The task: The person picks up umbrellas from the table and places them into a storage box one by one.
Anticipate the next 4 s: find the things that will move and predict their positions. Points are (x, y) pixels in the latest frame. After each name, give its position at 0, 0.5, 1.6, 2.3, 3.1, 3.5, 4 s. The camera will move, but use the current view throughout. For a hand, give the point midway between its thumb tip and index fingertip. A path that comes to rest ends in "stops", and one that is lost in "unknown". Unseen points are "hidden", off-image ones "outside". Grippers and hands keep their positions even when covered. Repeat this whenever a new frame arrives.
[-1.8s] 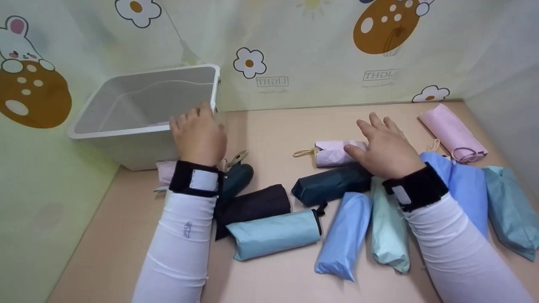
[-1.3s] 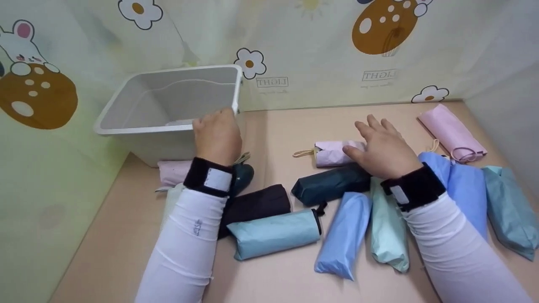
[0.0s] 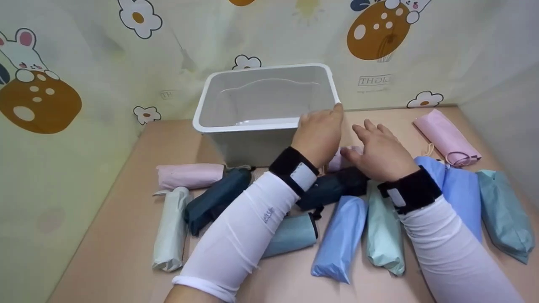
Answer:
white plastic storage box: (268, 115) (287, 110) (288, 114) (290, 113) (299, 114) stops
pale lilac umbrella with gold handle: (344, 158) (344, 158) (363, 158) (365, 160) (381, 155) (329, 94) (302, 50)
left hand: (334, 117) (323, 119) (272, 130) (253, 134) (263, 134) (268, 135) (268, 136)
right hand: (345, 140) (352, 136) (368, 161) (378, 162) (401, 155) (361, 103) (328, 64)

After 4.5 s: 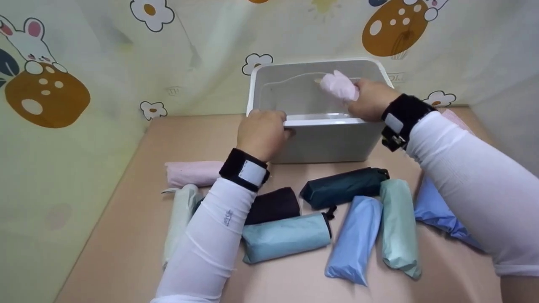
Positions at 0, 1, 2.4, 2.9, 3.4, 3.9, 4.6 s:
pale lilac umbrella with gold handle: (345, 89) (348, 100) (332, 119) stops
pink folded umbrella: (456, 122) (456, 122) (456, 122) (456, 122) (456, 122) (464, 139) (463, 139)
right hand: (346, 98) (346, 106) (347, 94) (431, 69) (469, 108) (467, 153) (460, 159)

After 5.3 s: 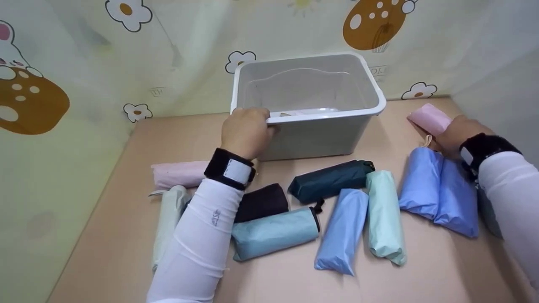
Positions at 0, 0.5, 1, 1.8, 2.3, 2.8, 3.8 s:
pink folded umbrella: (440, 127) (429, 84) (355, 63) (324, 89) (320, 100) (319, 107) (317, 108)
right hand: (442, 140) (432, 97) (360, 77) (329, 98) (326, 106) (325, 110) (320, 108)

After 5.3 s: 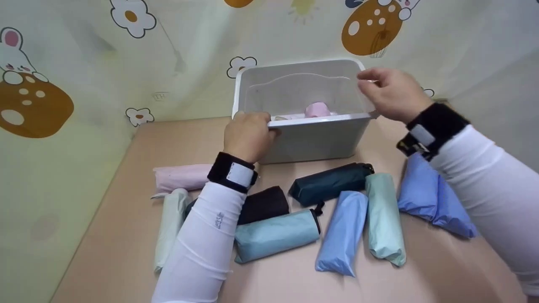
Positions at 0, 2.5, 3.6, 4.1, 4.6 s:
teal folded umbrella: hidden (495, 198) (438, 66) (357, 86) (341, 98)
right hand: (354, 82) (478, 164) (473, 50) (376, 75) (347, 93)

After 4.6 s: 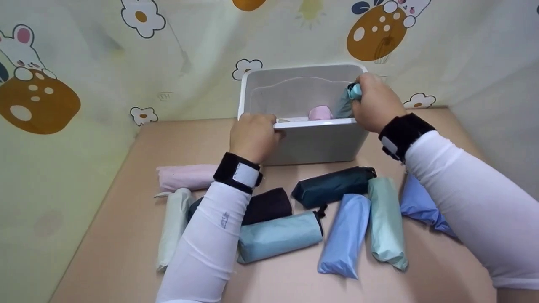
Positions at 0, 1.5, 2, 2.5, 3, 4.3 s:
teal folded umbrella: (349, 101) (344, 109) (341, 108) (342, 114) (338, 113) (337, 112)
right hand: (352, 97) (341, 112) (336, 114) (343, 110) (340, 113) (418, 133)

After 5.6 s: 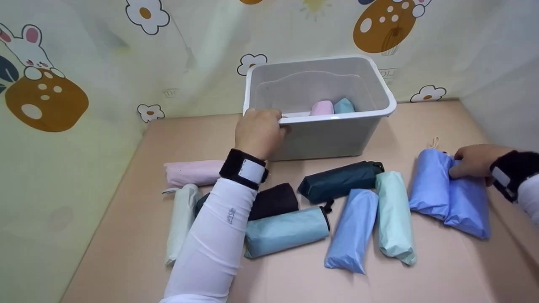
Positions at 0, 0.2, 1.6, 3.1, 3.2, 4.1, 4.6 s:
periwinkle blue folded umbrella: (468, 199) (469, 201) (482, 145) (324, 83) (314, 86) (289, 104) (291, 104)
right hand: (450, 171) (454, 171) (479, 106) (335, 66) (325, 72) (289, 103) (284, 104)

